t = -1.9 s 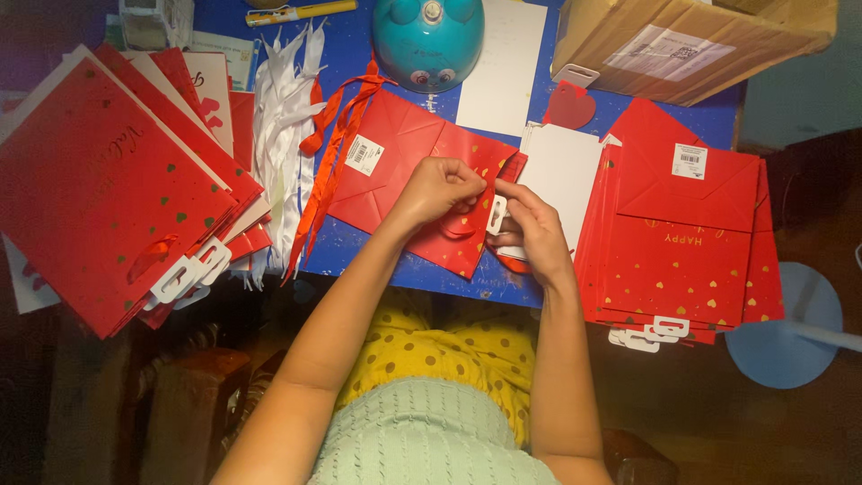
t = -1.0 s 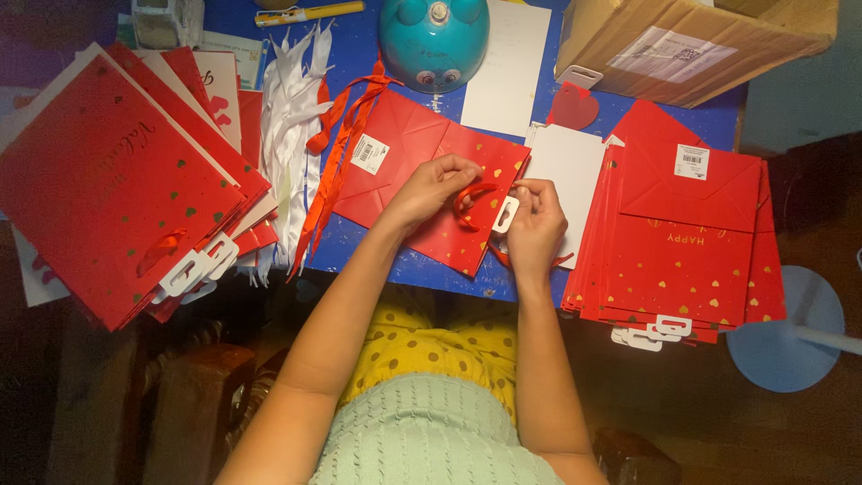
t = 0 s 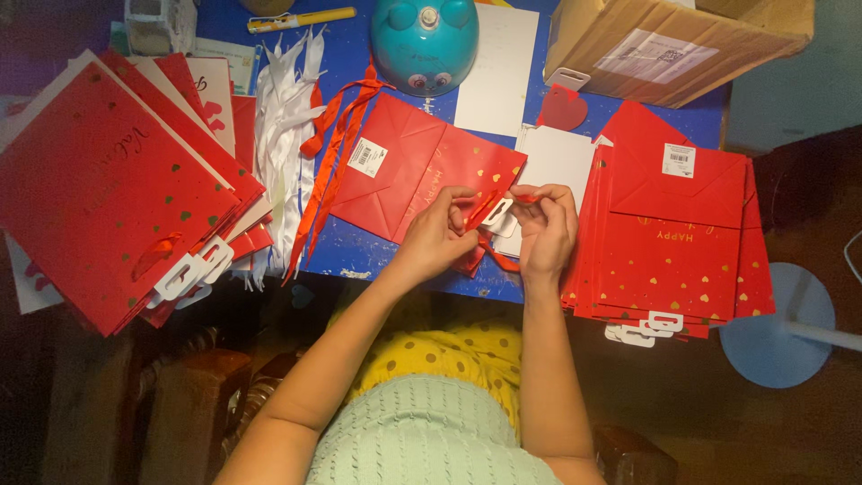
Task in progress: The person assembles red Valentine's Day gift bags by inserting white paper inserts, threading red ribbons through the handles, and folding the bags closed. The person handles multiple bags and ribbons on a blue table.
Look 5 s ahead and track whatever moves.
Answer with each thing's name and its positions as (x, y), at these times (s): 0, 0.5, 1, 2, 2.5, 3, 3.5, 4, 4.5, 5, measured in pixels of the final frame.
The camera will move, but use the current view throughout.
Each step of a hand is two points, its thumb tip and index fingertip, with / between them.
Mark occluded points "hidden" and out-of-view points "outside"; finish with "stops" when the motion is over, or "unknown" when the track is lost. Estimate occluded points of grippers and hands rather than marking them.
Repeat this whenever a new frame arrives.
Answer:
red Valentine's gift bag: (423, 182) (423, 181) (415, 191) (501, 227) (490, 185) (467, 178) (433, 186) stops
red satin ribbon: (488, 210) (479, 216) (469, 207) (560, 240) hidden hidden hidden hidden hidden hidden
red satin ribbon: (339, 156) (339, 156) (339, 156) (339, 156) (339, 156) (361, 156) (430, 194) (510, 231) (526, 304) (513, 289)
left hand: (473, 237)/(469, 195) (461, 230)/(466, 209) (450, 248)/(461, 220) (420, 238)/(423, 219) (384, 216)/(379, 195) (363, 205)/(363, 184) (447, 223)/(446, 191) (479, 278)/(467, 271) (485, 318)/(486, 310) (499, 250)/(482, 225)
right hand: (550, 197)/(542, 191) (491, 247)/(473, 239) (466, 234)/(464, 233) (591, 244)/(585, 224) (566, 212)/(587, 186) (508, 233)/(516, 208) (496, 247)/(488, 238) (523, 233)/(512, 234) (589, 220)/(577, 211) (520, 239)/(517, 229)

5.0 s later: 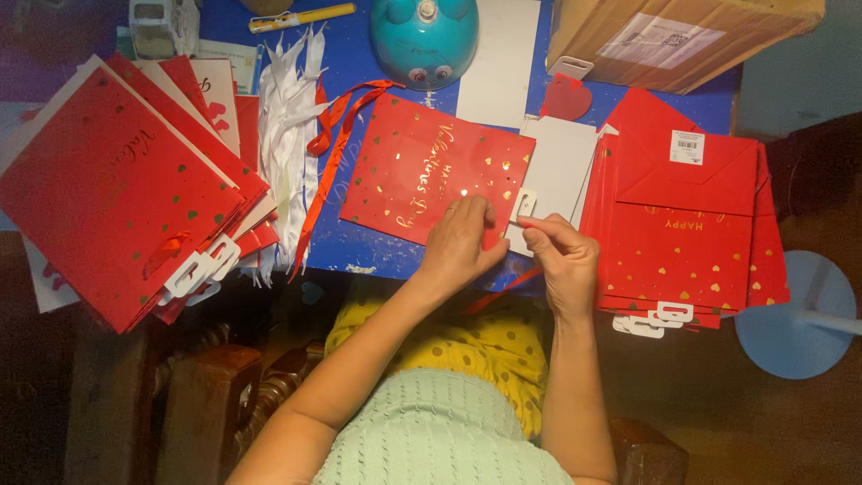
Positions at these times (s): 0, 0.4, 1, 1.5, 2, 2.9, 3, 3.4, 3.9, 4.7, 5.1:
red Valentine's gift bag: (435, 179) (442, 180) (440, 180) (439, 179) (443, 181) (449, 183) (448, 182) (444, 186) (442, 191) (424, 201) (422, 200)
red satin ribbon: (519, 282) (494, 287) (476, 280) (473, 282) (476, 285) (466, 202) (465, 202) (475, 204) (480, 216) (470, 248) (471, 245)
left hand: (504, 243)/(486, 218) (476, 236)/(479, 212) (470, 235)/(476, 211) (478, 237)/(480, 214) (482, 229)/(484, 225) (396, 156)/(385, 145) (392, 151)/(381, 141) (428, 141)/(417, 123) (464, 158)/(460, 142) (489, 168)/(484, 155) (488, 189)/(489, 180)
right hand: (525, 232)/(522, 221) (500, 232)/(499, 224) (501, 234)/(506, 232) (496, 237)/(504, 236) (502, 229)/(508, 232) (498, 231)/(504, 217) (499, 231)/(504, 216) (503, 238)/(518, 203) (504, 226)/(505, 209) (487, 249)/(488, 239) (511, 242)/(520, 202)

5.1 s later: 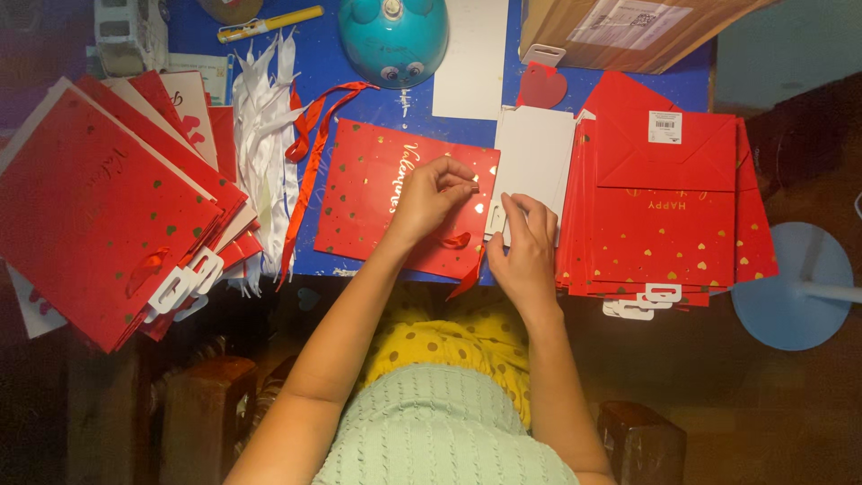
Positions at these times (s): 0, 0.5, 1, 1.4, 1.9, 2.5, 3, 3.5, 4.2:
red satin ribbon: (457, 241) (452, 240) (449, 238) (448, 229) (461, 211) (480, 201) (469, 221) (448, 253) (469, 222)
left hand: (472, 184)/(472, 175) (472, 187)/(468, 165) (473, 181)/(464, 163) (466, 164)/(464, 165) (470, 172)/(471, 167) (483, 221)/(471, 185) (464, 231)/(459, 199) (448, 221)/(446, 223) (457, 248)/(449, 245)
right hand: (499, 235)/(505, 195) (491, 237)/(499, 197) (495, 205)/(483, 182) (494, 194)/(493, 188) (535, 179)/(530, 176) (556, 179)/(547, 174) (544, 191)/(533, 188) (476, 246)/(455, 231) (480, 236)/(472, 229)

